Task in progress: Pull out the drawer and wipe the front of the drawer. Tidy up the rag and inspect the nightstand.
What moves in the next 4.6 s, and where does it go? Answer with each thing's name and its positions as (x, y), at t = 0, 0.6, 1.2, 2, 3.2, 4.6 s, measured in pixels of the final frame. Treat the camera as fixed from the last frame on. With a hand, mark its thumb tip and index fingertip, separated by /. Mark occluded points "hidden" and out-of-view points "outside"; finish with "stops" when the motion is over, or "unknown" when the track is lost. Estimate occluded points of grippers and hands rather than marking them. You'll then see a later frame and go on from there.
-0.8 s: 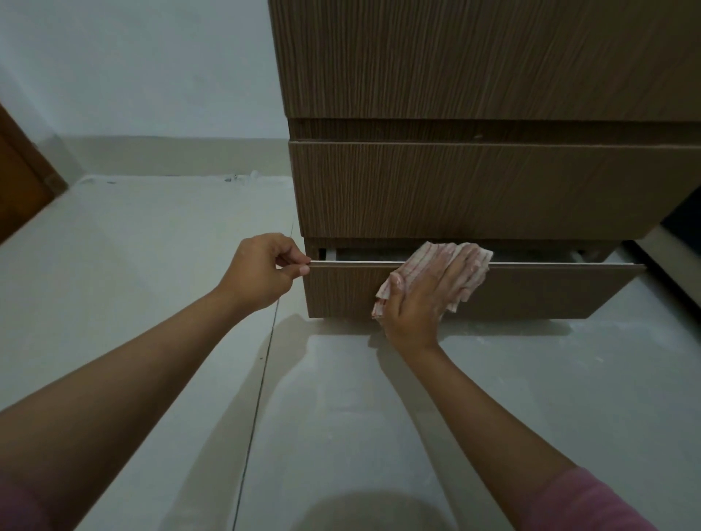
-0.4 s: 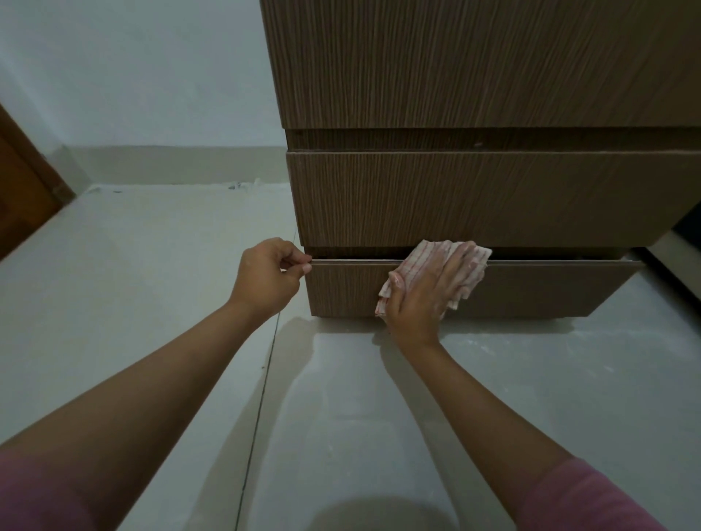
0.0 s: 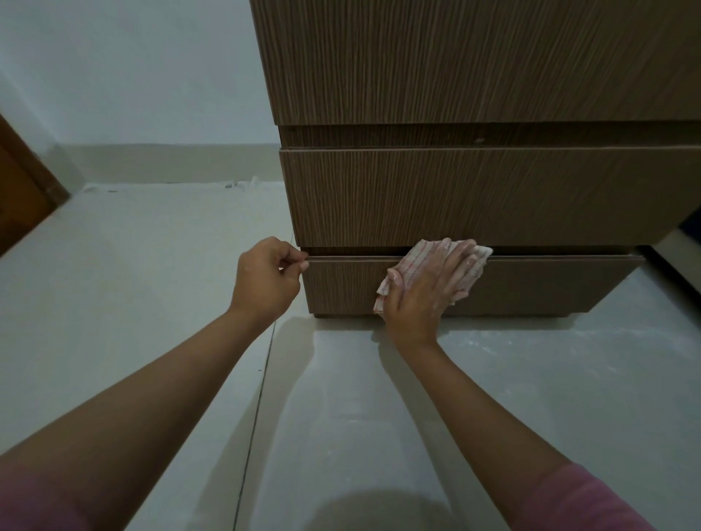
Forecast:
red and white checked rag: (433, 273) (427, 276) (387, 287) (368, 325) (428, 226) outside
left hand: (302, 261)/(302, 258) (302, 259)/(301, 256) (327, 285)/(323, 262) (361, 293)/(384, 273) (387, 213)/(407, 150) outside
right hand: (400, 261)/(451, 239) (393, 264)/(441, 239) (363, 289)/(395, 253) (372, 310)/(432, 267) (444, 224)/(478, 175) outside

